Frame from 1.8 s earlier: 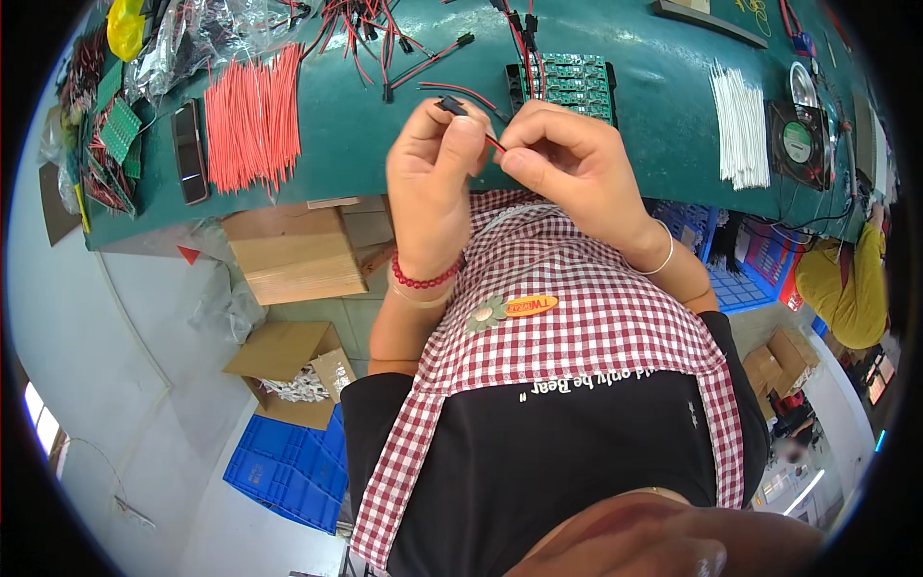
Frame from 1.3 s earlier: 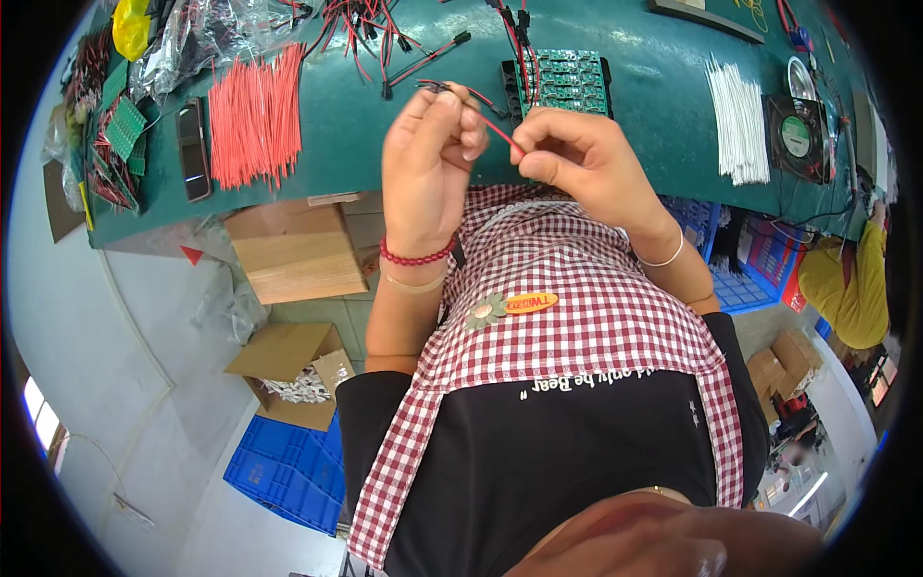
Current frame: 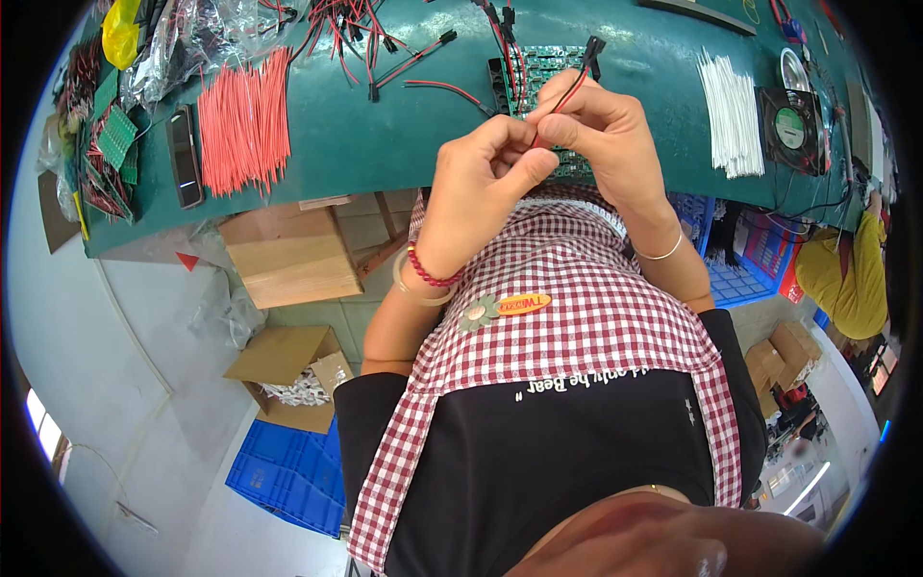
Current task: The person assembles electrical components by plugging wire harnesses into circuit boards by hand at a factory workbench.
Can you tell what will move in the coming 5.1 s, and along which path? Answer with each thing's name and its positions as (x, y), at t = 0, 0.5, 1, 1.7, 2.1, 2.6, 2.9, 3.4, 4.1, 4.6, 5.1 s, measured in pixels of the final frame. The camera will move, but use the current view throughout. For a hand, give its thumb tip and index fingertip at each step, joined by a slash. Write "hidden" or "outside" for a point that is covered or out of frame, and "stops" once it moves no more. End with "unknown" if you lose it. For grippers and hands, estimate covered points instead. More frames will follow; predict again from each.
red and black wire harness: (567, 94) (559, 128) (590, 106) (542, 103) (543, 101) (544, 101) (538, 103) (538, 103) (529, 87) (523, 76) (519, 78)
red and black wire harness: (451, 88) (451, 88) (451, 88) (425, 98) (423, 96) (430, 100) (431, 100) (434, 102) (434, 103) (438, 115) (506, 150)
left hand: (546, 152)/(535, 147) (547, 179)/(535, 186) (509, 133)/(504, 119) (419, 104)/(421, 100) (420, 98)/(422, 101) (428, 100)/(430, 103) unknown
right hand: (545, 119)/(540, 121) (550, 167)/(559, 154) (558, 133)/(564, 122) (536, 120)/(541, 112) stops

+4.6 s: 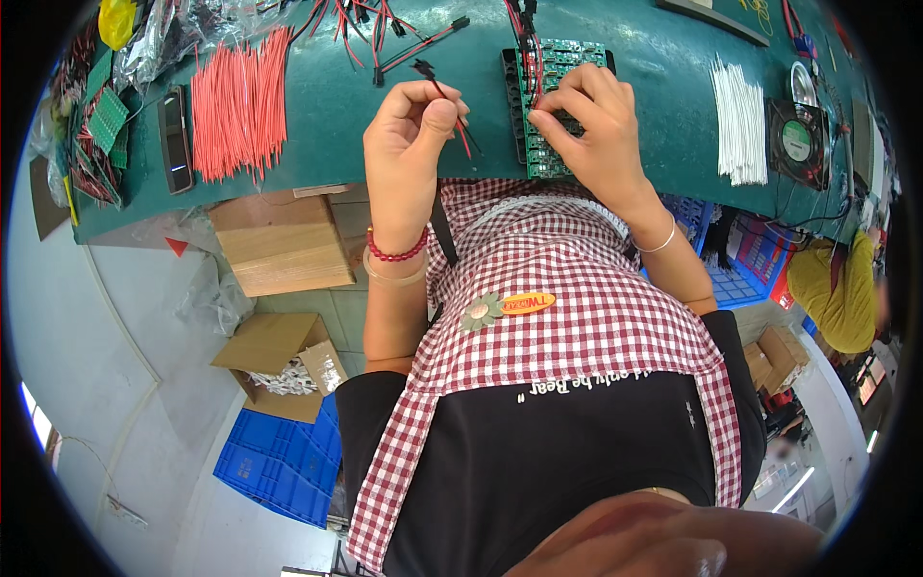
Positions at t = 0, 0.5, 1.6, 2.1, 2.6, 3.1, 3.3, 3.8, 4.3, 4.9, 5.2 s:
red and black wire harness: (448, 105) (522, 147) (565, 106) (568, 101) (571, 98) (549, 93) (545, 86) stops
red and black wire harness: (376, 52) (376, 52) (375, 101) (435, 116) (446, 116) (470, 131) (478, 141) (587, 141) (576, 125) (571, 129) (563, 133)
red and black wire harness: hidden hidden (472, 79) (472, 79) (472, 79) (472, 79) (472, 79) (472, 79) (451, 79) (463, 88) (464, 88)
left hand: (449, 96)/(450, 95) (522, 149)/(522, 142) (349, 111)/(341, 107) (414, 118)/(406, 116) (424, 118)/(415, 116) (445, 130)/(439, 124) (459, 141)/(452, 134) (458, 86)/(444, 69) (440, 96)/(434, 88) (453, 103)/(445, 102) (457, 105)/(447, 103)
right hand: (538, 118)/(550, 111) (547, 173)/(527, 181) (547, 135)/(552, 126) (548, 134)/(554, 130) (546, 131)/(554, 127) (540, 134)/(552, 127) (548, 149)/(561, 136) (558, 152)/(558, 147) (554, 139)/(558, 134) stops

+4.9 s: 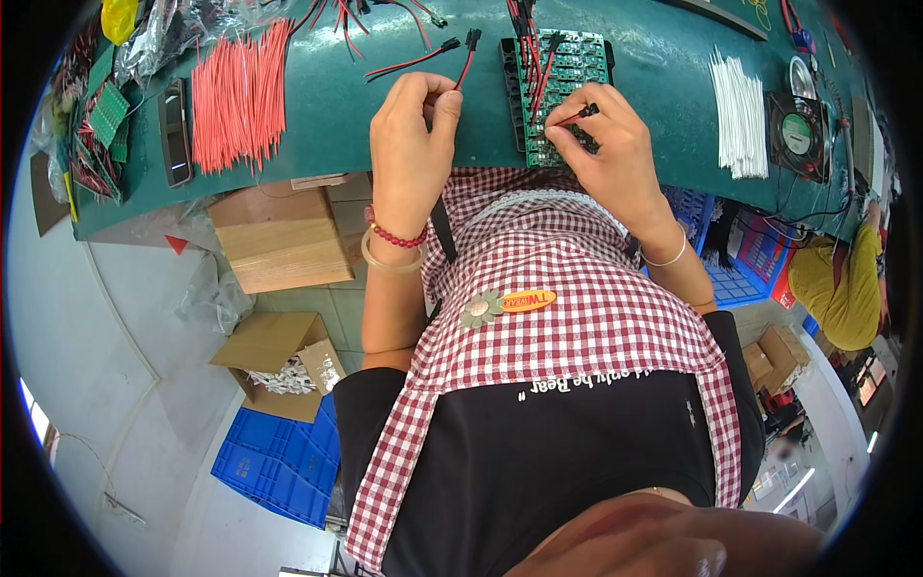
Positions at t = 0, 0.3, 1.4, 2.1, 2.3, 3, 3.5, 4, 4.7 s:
red and black wire harness: (463, 75) (464, 75) (579, 148) (566, 133) (563, 133) (568, 140) (550, 130) (535, 131) (535, 131)
left hand: (453, 93)/(445, 92) (457, 95)/(447, 93) (541, 192)/(536, 186) (473, 121)/(466, 116) (477, 122)/(472, 117) (480, 124)/(473, 122) (510, 146)/(499, 150) (532, 164)/(522, 171) (283, 69)/(260, 76)
right hand: (554, 133)/(564, 126) (553, 132)/(564, 126) (556, 181)/(552, 168) (549, 153)/(552, 144) (548, 148)/(553, 143) (552, 148)/(551, 142) (546, 154)/(553, 145) (565, 165)/(578, 107) (720, 104)/(736, 106)

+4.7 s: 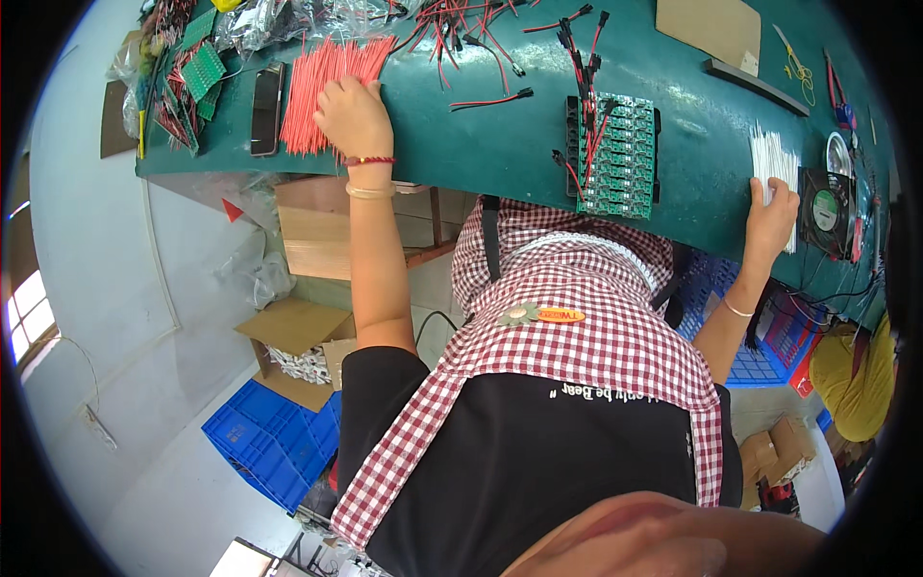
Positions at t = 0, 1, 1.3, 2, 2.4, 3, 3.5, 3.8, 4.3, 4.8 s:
bunch of red wires: (346, 84) (391, 100) (407, 115) (677, 118) (626, 47) (610, 45) stops
bunch of white wires: (769, 176) (788, 173) (765, 176) (768, 163) (685, 99) (653, 81) (648, 77) (644, 76) (625, 74) (657, 94)
left hand: (375, 83)/(354, 84) (403, 98)/(395, 83) (415, 106)/(423, 103) (670, 117)/(668, 101) (617, 61)/(614, 51) (598, 60)/(595, 49) (602, 61)/(599, 52) (601, 60)/(598, 51) (603, 58)/(599, 50) (610, 65)/(607, 58)
right hand: (758, 179)/(774, 181) (783, 180)/(787, 181) (758, 173)/(755, 165) (748, 160)/(748, 150) (675, 97)/(673, 90) (645, 82)/(643, 80) (640, 80)/(640, 79) (636, 81)/(636, 77) (619, 78)/(612, 70) (642, 93)/(640, 91)

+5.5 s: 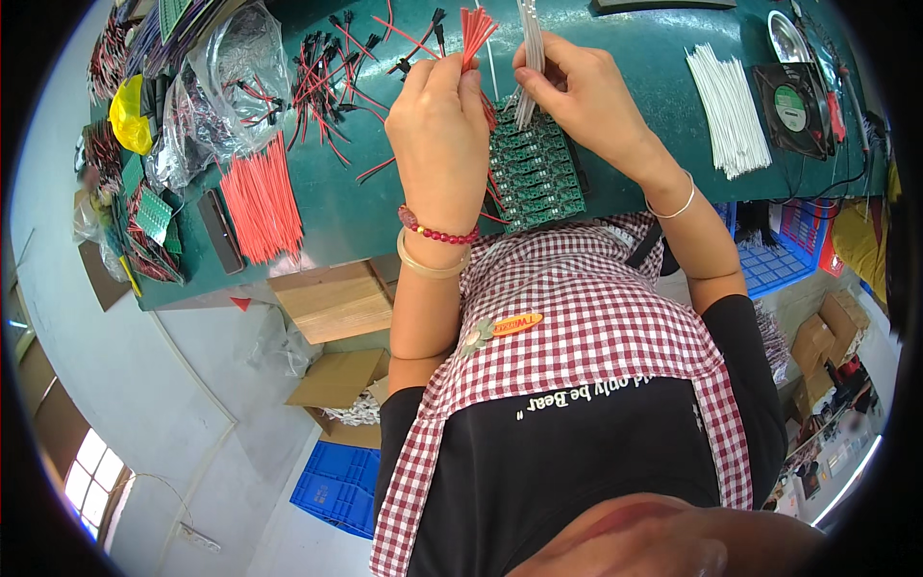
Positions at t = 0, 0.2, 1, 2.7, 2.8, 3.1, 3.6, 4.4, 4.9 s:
bunch of red wires: (472, 48) (473, 47) (471, 45) (476, 43) (475, 41) (461, 35) (479, 67) (477, 61) (487, 64)
bunch of white wires: (531, 62) (529, 62) (540, 66) (591, 87) (588, 88) (544, 73) (532, 72) (537, 80) (592, 93)
left hand: (471, 72)/(467, 67) (472, 72)/(468, 67) (471, 71)/(467, 66) (475, 72)/(469, 64) (474, 72)/(469, 64) (473, 65)/(467, 57) (482, 93)/(471, 80) stops
right hand: (521, 72)/(523, 66) (520, 71)/(523, 65) (530, 76)/(528, 60) (571, 104)/(570, 101) (568, 102)/(566, 99) (527, 84)/(525, 80) (518, 86)/(516, 82) (526, 91)/(517, 72) (573, 107)/(566, 103)

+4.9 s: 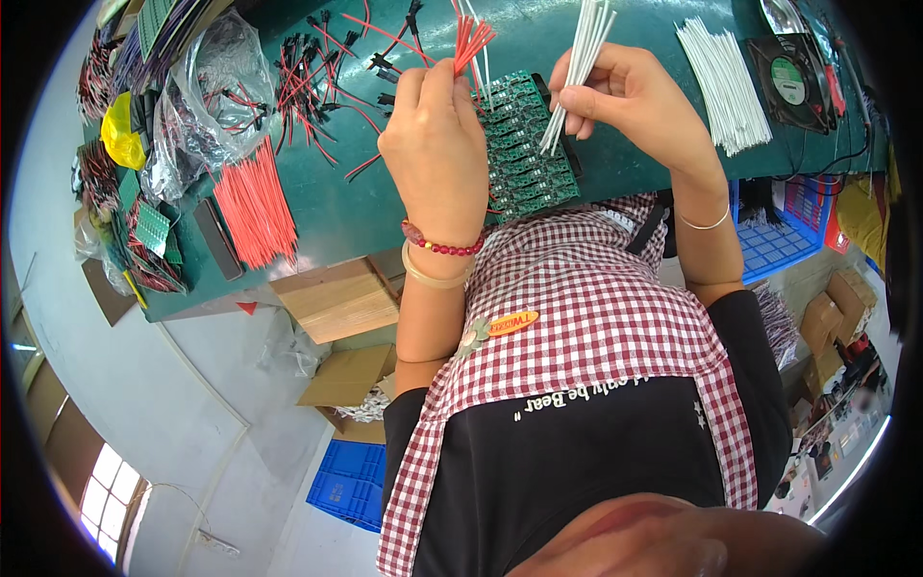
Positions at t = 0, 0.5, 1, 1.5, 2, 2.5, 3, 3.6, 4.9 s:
bunch of red wires: (466, 53) (457, 45) (444, 54) (461, 55) (477, 63) (475, 63) (470, 62) (492, 85) (486, 89)
bunch of white wires: (577, 75) (551, 73) (528, 73) (531, 79) (564, 87) (566, 89) (540, 88) stops
left hand: (459, 84)/(453, 70) (458, 84)/(446, 63) (455, 86)/(404, 36) (462, 80)/(454, 66) (471, 84)/(464, 73) (470, 83)/(460, 73) (473, 88)/(462, 76) (479, 109)/(470, 97) (478, 120)/(471, 108)
right hand: (559, 91)/(551, 87) (534, 88)/(530, 83) (515, 91)/(517, 86) (522, 98)/(521, 88) (549, 99)/(548, 96) (549, 103)/(551, 99) (527, 102)/(523, 92) stops

